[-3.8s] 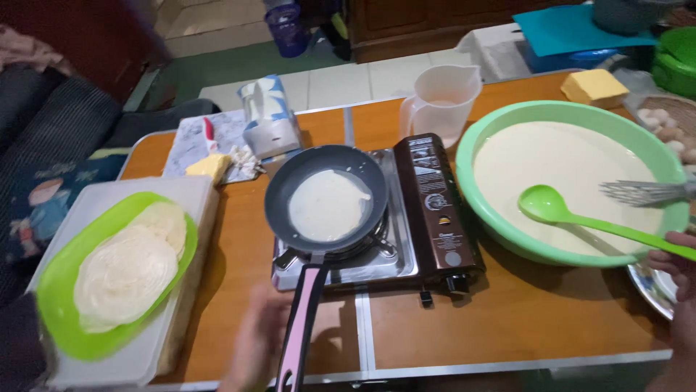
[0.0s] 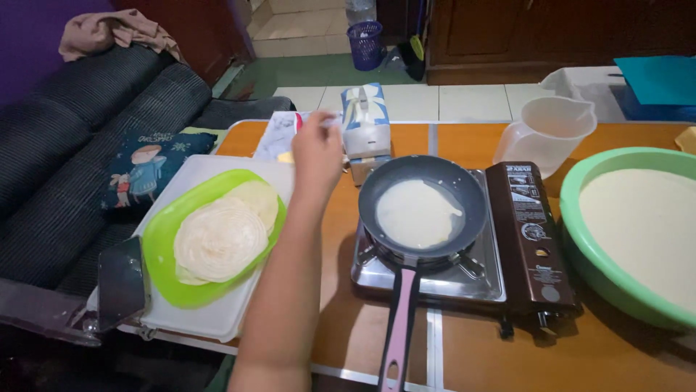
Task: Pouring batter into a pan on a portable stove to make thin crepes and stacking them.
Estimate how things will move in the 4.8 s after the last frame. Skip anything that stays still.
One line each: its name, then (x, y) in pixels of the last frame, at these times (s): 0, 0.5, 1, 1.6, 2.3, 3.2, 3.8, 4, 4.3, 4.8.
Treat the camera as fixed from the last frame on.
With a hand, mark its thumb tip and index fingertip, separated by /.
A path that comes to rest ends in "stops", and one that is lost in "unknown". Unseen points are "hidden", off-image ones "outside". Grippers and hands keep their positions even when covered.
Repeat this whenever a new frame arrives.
blue and white soft tissue pack: (365, 121) (370, 121) (369, 129) (367, 126) (362, 121) (363, 128) (361, 132) stops
left hand: (334, 126)/(335, 118) (358, 118)/(357, 116) (355, 123)/(358, 123) (359, 115)/(360, 111) (350, 76)/(347, 66) (357, 112)/(352, 112) (369, 105)/(358, 119) (359, 118)/(353, 123) (368, 116)/(353, 128) (351, 103)/(346, 107)

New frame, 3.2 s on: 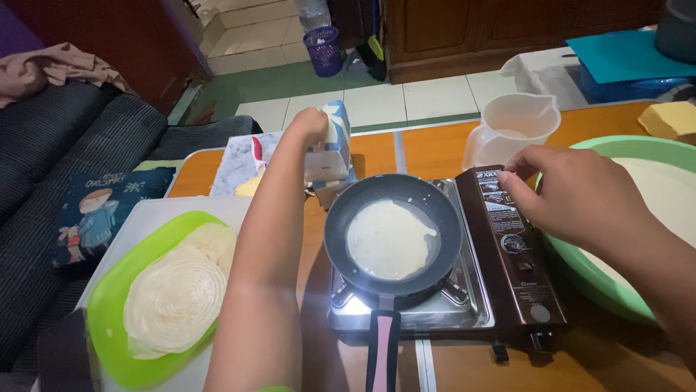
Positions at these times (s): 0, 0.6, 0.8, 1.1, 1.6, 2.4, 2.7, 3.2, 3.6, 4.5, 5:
white tissue sheet: hidden hidden hidden hidden hidden hidden hidden (300, 106) (301, 111) (288, 90) (281, 69)
left hand: (321, 126)/(317, 126) (333, 117)/(324, 134) (324, 133)/(319, 138) (334, 130)/(321, 144) (313, 118)/(309, 123) (307, 119)/(297, 118) (296, 105)/(295, 107) (292, 91)/(293, 95) (292, 93)/(293, 96) (310, 129)/(278, 77) (287, 70)/(268, 44)
right hand: (509, 184)/(521, 178) (512, 185)/(522, 185) (512, 186)/(524, 187) (512, 186)/(524, 185) (516, 186)/(528, 185) (515, 190)/(527, 191) (515, 193)/(527, 192) (517, 192)/(530, 193) (519, 192)/(532, 195) (525, 191)/(534, 193) (525, 189)/(536, 191)

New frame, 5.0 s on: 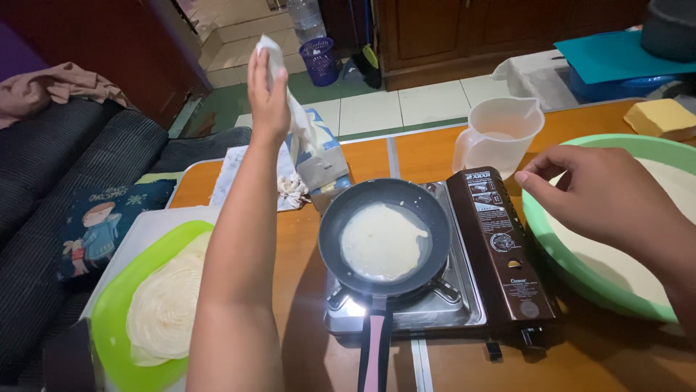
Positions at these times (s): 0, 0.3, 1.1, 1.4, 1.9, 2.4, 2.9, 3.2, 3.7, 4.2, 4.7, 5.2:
white tissue sheet: (278, 74) (270, 26) (477, 267) (486, 346) (453, 345) (447, 284) (415, 285) (426, 271) (418, 268) (427, 270) (411, 258) (404, 258)
left hand: (285, 75)/(265, 50) (260, 28)/outside (393, 263)/(411, 216) (443, 315)/(449, 253) (421, 296)/(424, 287) (411, 250)/(416, 241) (394, 257)/(398, 240) (415, 284)/(413, 233) (401, 269)/(411, 249) (414, 277)/(422, 257) (396, 266)/(404, 252) (400, 259)/(405, 252)
right hand: (523, 183)/(533, 185) (503, 179)/(516, 165) (483, 243)/(495, 214) (454, 305)/(471, 278) (437, 308)/(449, 286) (468, 263)/(472, 227) (434, 300)/(426, 253) (456, 273)/(439, 255) (448, 267)/(437, 250) (443, 270)/(432, 254) (443, 262)/(442, 251) (424, 265)/(412, 254)

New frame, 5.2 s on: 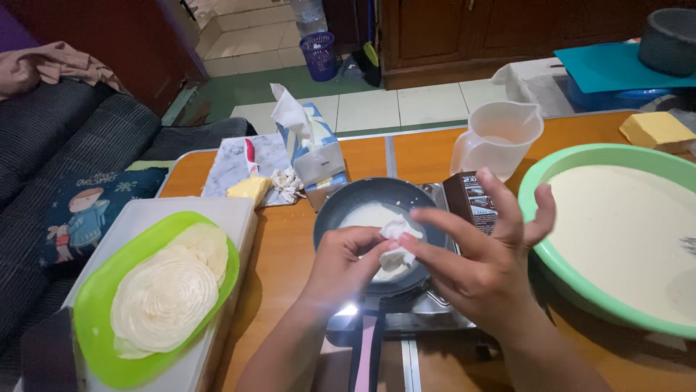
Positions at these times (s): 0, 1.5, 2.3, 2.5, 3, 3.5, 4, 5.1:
white tissue sheet: (396, 245) (415, 245) (422, 260) (418, 255) (410, 260) (446, 243) (419, 269) (395, 303)
left hand: (393, 246)/(398, 241) (396, 263)/(405, 240) (406, 277)/(413, 259) (401, 271)/(410, 250) (405, 266)/(411, 251) (408, 286)/(401, 246) (399, 274)/(406, 251) (404, 293)/(400, 216)
right hand: (414, 252)/(404, 241) (426, 274)/(432, 270) (416, 264)/(422, 268) (423, 261)/(436, 258) (415, 260)/(408, 241) (461, 251)/(467, 230) (437, 289)/(437, 256) (417, 317)/(385, 291)

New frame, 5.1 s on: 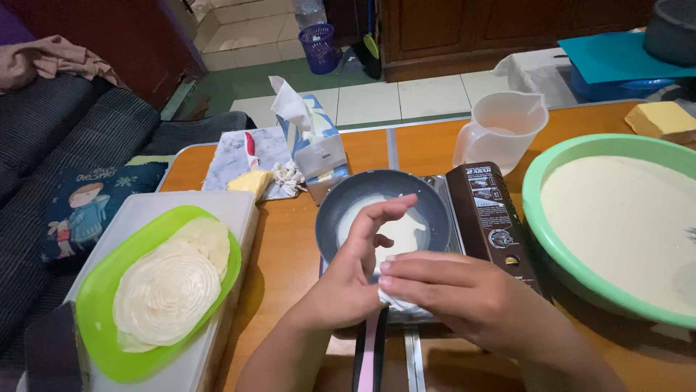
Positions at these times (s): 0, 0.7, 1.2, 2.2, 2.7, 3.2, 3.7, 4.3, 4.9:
white tissue sheet: (396, 298) (428, 275) (434, 242) (414, 258) (495, 204) (427, 239) (480, 191) (462, 200) (454, 194)
left hand: (404, 288)/(401, 209) (399, 272)/(387, 201) (434, 312)/(438, 255) (419, 343)/(424, 283) (410, 360)/(398, 322) (397, 325)/(380, 297) (378, 228)/(371, 210) (394, 233)/(397, 209) (428, 346)/(440, 303)
right hand: (419, 312)/(385, 286) (444, 277)/(430, 263) (431, 273)/(412, 241) (436, 264)/(404, 234) (492, 217)/(472, 199) (432, 249)/(408, 230) (468, 195)/(464, 181) (465, 201)/(451, 209) (462, 195)/(457, 192)

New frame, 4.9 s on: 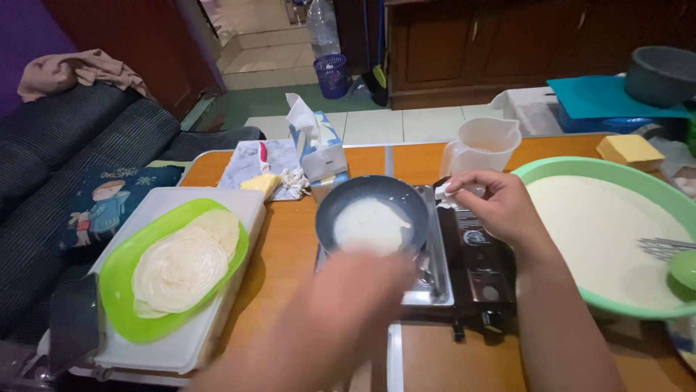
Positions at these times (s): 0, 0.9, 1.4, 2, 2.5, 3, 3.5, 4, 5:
white tissue sheet: (447, 193) (505, 183) (504, 189) (496, 190) (496, 183) (505, 186) (488, 182) (487, 183) (506, 188)
left hand: (414, 296)/(425, 259) (489, 185)/(495, 177) (487, 187)/(494, 180) (483, 189)/(484, 182) (472, 186)/(477, 181) (489, 193)/(495, 178) (475, 189)/(475, 172) (476, 190)/(476, 178) (494, 204)/(496, 194)
right hand: (453, 194)/(450, 191) (502, 185)/(506, 172) (502, 190)/(507, 182) (496, 193)/(498, 188) (487, 203)/(485, 196) (495, 193)/(494, 191) (535, 171)/(512, 175) (563, 164)/(512, 163) (647, 193)/(561, 147)

